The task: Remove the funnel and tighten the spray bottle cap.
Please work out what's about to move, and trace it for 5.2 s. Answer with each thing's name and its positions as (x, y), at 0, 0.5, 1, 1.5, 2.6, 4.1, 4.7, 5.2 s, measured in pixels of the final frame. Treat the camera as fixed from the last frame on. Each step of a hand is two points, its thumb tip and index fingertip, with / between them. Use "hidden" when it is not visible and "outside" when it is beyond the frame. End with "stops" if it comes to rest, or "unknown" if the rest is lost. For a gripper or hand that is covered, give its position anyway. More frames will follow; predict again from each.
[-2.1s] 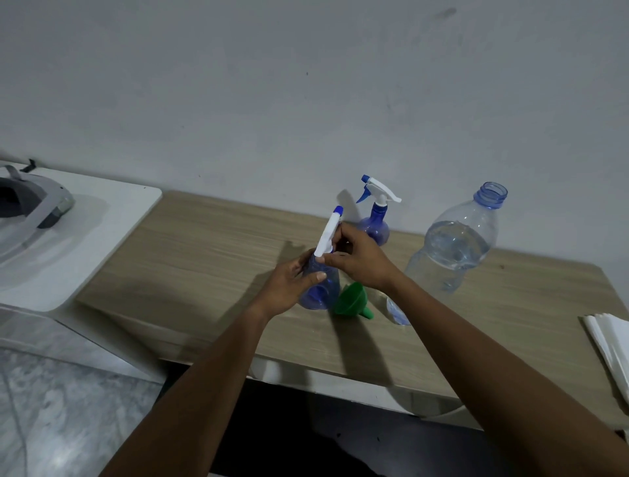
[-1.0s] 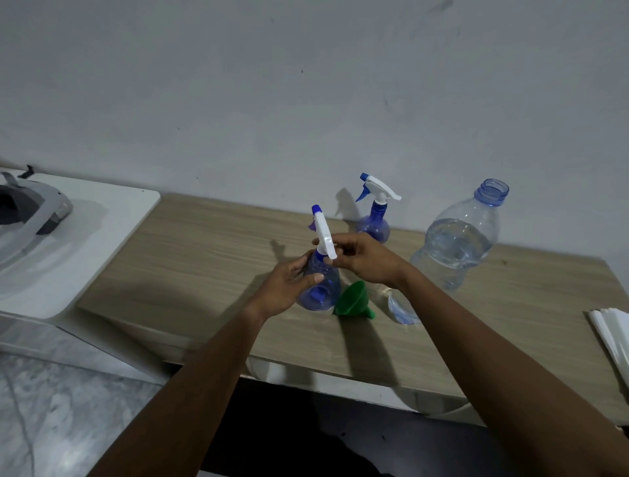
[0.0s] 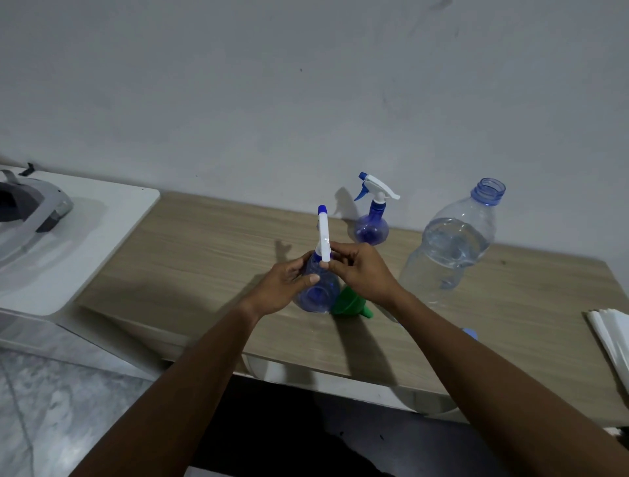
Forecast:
tall blue spray bottle: (318, 287) (309, 312) (290, 348) (288, 348) (289, 328) (335, 206) (333, 211) (333, 211)
white spray head with dark blue trigger: (323, 234) (318, 236) (306, 271) (307, 272) (313, 252) (333, 166) stops
small round blue spray bottle: (371, 227) (371, 227) (371, 227) (371, 227) (371, 227) (370, 223) (325, 272) (317, 318)
white spray head with light blue trigger: (377, 186) (377, 186) (377, 186) (377, 186) (377, 186) (379, 192) (329, 234) (313, 275)
left hand: (314, 279)/(317, 252) (306, 294)/(312, 272) (292, 319)/(295, 316) (292, 315)/(294, 317) (292, 301)/(299, 298) (343, 209)/(331, 192) (315, 274)/(318, 255) (308, 315)/(316, 295)
right hand: (318, 262)/(314, 248) (309, 262)/(318, 253) (291, 281)/(297, 280) (294, 281)/(299, 288) (295, 270)/(314, 267) (376, 211)/(384, 207) (324, 260)/(335, 247) (310, 297)/(315, 287)

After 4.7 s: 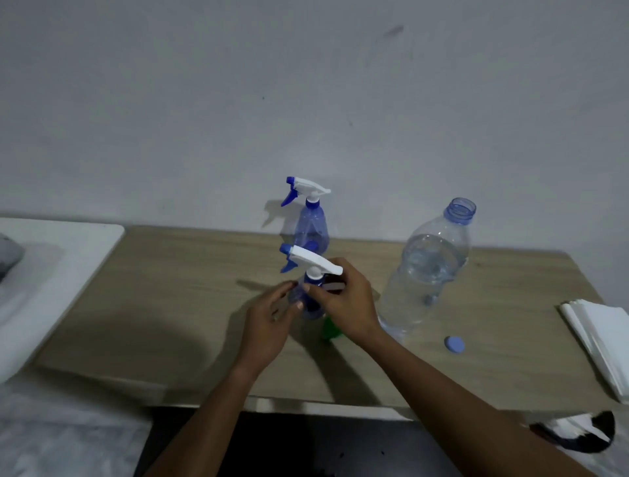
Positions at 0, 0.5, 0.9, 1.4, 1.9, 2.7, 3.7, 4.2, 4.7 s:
small round blue spray bottle: (310, 299) (306, 351) (307, 348) (308, 345) (311, 347) (312, 347) (308, 352) stops
white spray head with light blue trigger: (310, 261) (298, 303) (301, 299) (302, 301) (305, 300) (307, 300) (301, 304) stops
left hand: (299, 301)/(301, 280) (296, 344)/(302, 323) (298, 342)/(303, 321) (298, 342)/(302, 324) (300, 344)/(305, 330) (301, 343)/(304, 323) (305, 342)/(306, 344) (305, 342)/(310, 328) (304, 343)/(309, 339)
right hand: (307, 286)/(317, 271) (297, 326)/(301, 315) (300, 324)/(310, 317) (304, 323)/(304, 314) (302, 323)/(314, 319) (304, 324)/(316, 318) (314, 327)/(312, 321) (300, 328)/(314, 315) (304, 332)/(308, 314)

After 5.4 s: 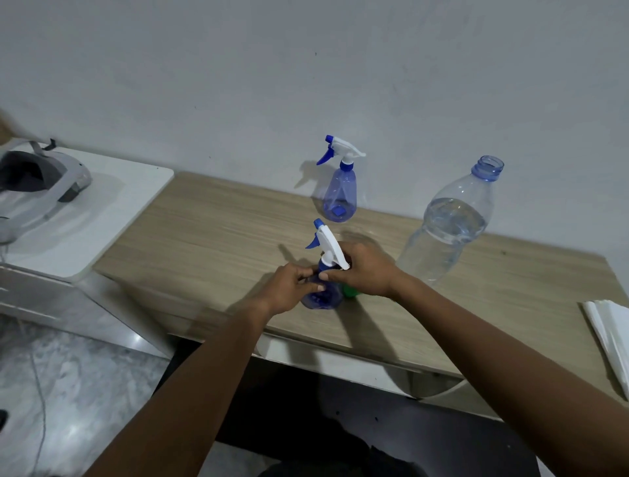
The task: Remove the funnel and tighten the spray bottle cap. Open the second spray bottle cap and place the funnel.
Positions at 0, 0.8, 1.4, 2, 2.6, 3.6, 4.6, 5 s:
small round blue spray bottle: (323, 292) (324, 292) (323, 291) (325, 276) stops
white spray head with light blue trigger: (329, 245) (326, 245) (330, 244) (359, 161) (341, 230) (342, 245) stops
green funnel: (350, 291) (350, 291) (350, 291) (350, 291) (350, 291) (350, 291) (356, 280) (366, 262)
left hand: (320, 288)/(325, 285) (322, 286)/(328, 283) (322, 285)/(326, 281) (323, 274)/(325, 270) (322, 276)/(327, 263) stops
right hand: (322, 276)/(327, 268) (319, 270)/(328, 268) (329, 270)/(333, 267) (354, 192)/(354, 177) (349, 240)/(350, 235) (350, 254)/(351, 241) (349, 292)/(363, 260) (358, 275)/(374, 240)

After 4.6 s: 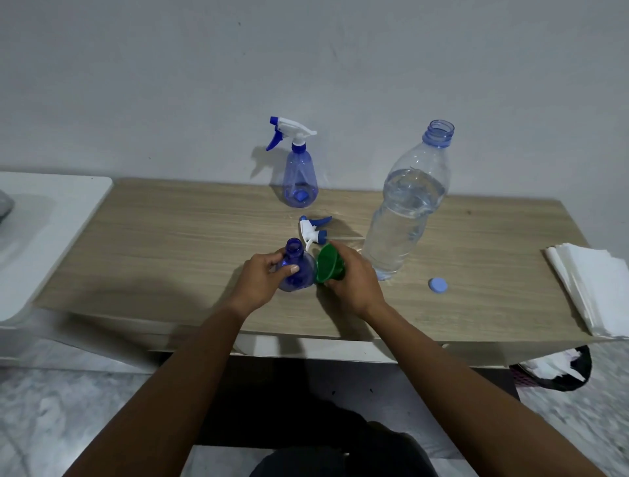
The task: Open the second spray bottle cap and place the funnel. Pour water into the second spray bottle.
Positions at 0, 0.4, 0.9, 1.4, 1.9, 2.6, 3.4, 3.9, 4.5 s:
small round blue spray bottle: (297, 269) (296, 268) (307, 271) (307, 276) (321, 272) (357, 274) (385, 268) stops
green funnel: (330, 265) (336, 245) (317, 219) (308, 233) (364, 229) stops
large clear water bottle: (407, 202) (407, 202) (407, 202) (407, 202) (407, 205) (450, 207) (487, 189) (523, 256) (525, 287)
left hand: (295, 268)/(297, 253) (295, 268)/(298, 254) (302, 270)/(304, 265) (306, 268)/(309, 259) (318, 267)/(319, 257) (355, 272)/(356, 261) (388, 264)/(384, 262) stops
right hand: (321, 282)/(331, 246) (327, 264)/(337, 225) (313, 239)/(322, 209) (313, 265)/(329, 219) (370, 224)/(438, 199) (422, 215)/(478, 184) (468, 194)/(512, 144) (500, 257)/(507, 204) (500, 286)/(484, 241)

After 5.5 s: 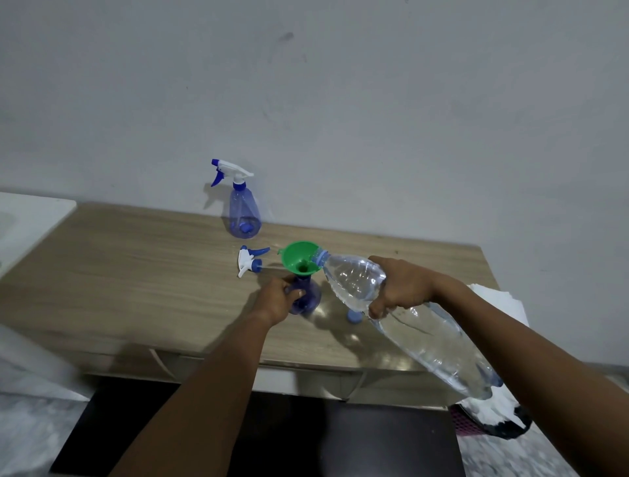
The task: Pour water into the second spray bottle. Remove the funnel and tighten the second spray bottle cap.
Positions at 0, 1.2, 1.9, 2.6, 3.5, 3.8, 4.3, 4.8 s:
small round blue spray bottle: (304, 296) (304, 296) (300, 299) (293, 310) (287, 314) (284, 314) (263, 304) (252, 302)
green funnel: (302, 259) (302, 259) (302, 259) (302, 259) (296, 275) (290, 274) (295, 274) (289, 290)
large clear water bottle: (403, 319) (405, 318) (373, 244) (360, 235) stops
left hand: (300, 295)/(302, 284) (302, 293)/(301, 286) (297, 300)/(298, 289) (294, 305)/(294, 298) (283, 307)/(293, 294) (280, 309)/(291, 295) (260, 300)/(265, 297) (249, 299)/(255, 292)
right hand: (374, 315)/(365, 284) (375, 315)/(363, 284) (355, 248)/(373, 212) (335, 235)/(379, 213) (280, 301)/(305, 260) (276, 297)/(293, 263) (281, 292)/(303, 263) (282, 305)/(300, 274)

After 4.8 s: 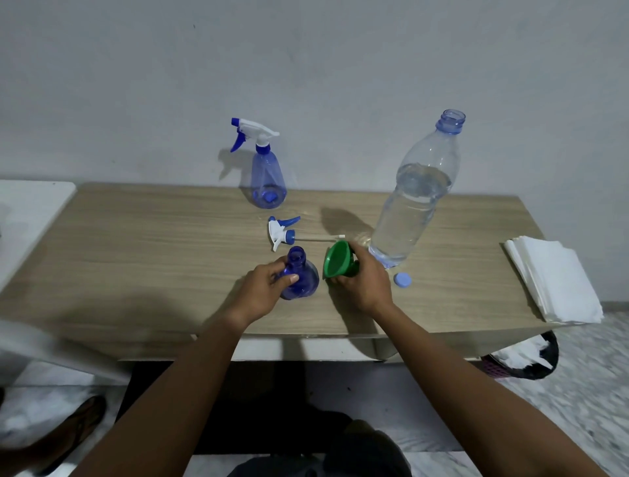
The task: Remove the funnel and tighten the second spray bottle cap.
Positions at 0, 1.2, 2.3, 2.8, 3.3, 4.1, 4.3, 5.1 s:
small round blue spray bottle: (298, 276) (280, 268) stops
white spray head with light blue trigger: (279, 232) (277, 231) (284, 165) (272, 221) (275, 220) (275, 225) (271, 230) (269, 231)
green funnel: (340, 261) (318, 264) stops
left hand: (296, 274)/(298, 266) (272, 273)/(278, 266) (274, 269)/(278, 255) (274, 269)/(280, 262) (273, 269)/(279, 260) (275, 268)/(279, 259) stops
right hand: (331, 277)/(345, 242) (285, 248)/(285, 237) (286, 197)/(276, 180) (282, 244)/(271, 232) (276, 247)/(271, 234) (279, 250)/(273, 242) (281, 249)/(272, 239) (283, 245)/(270, 236)

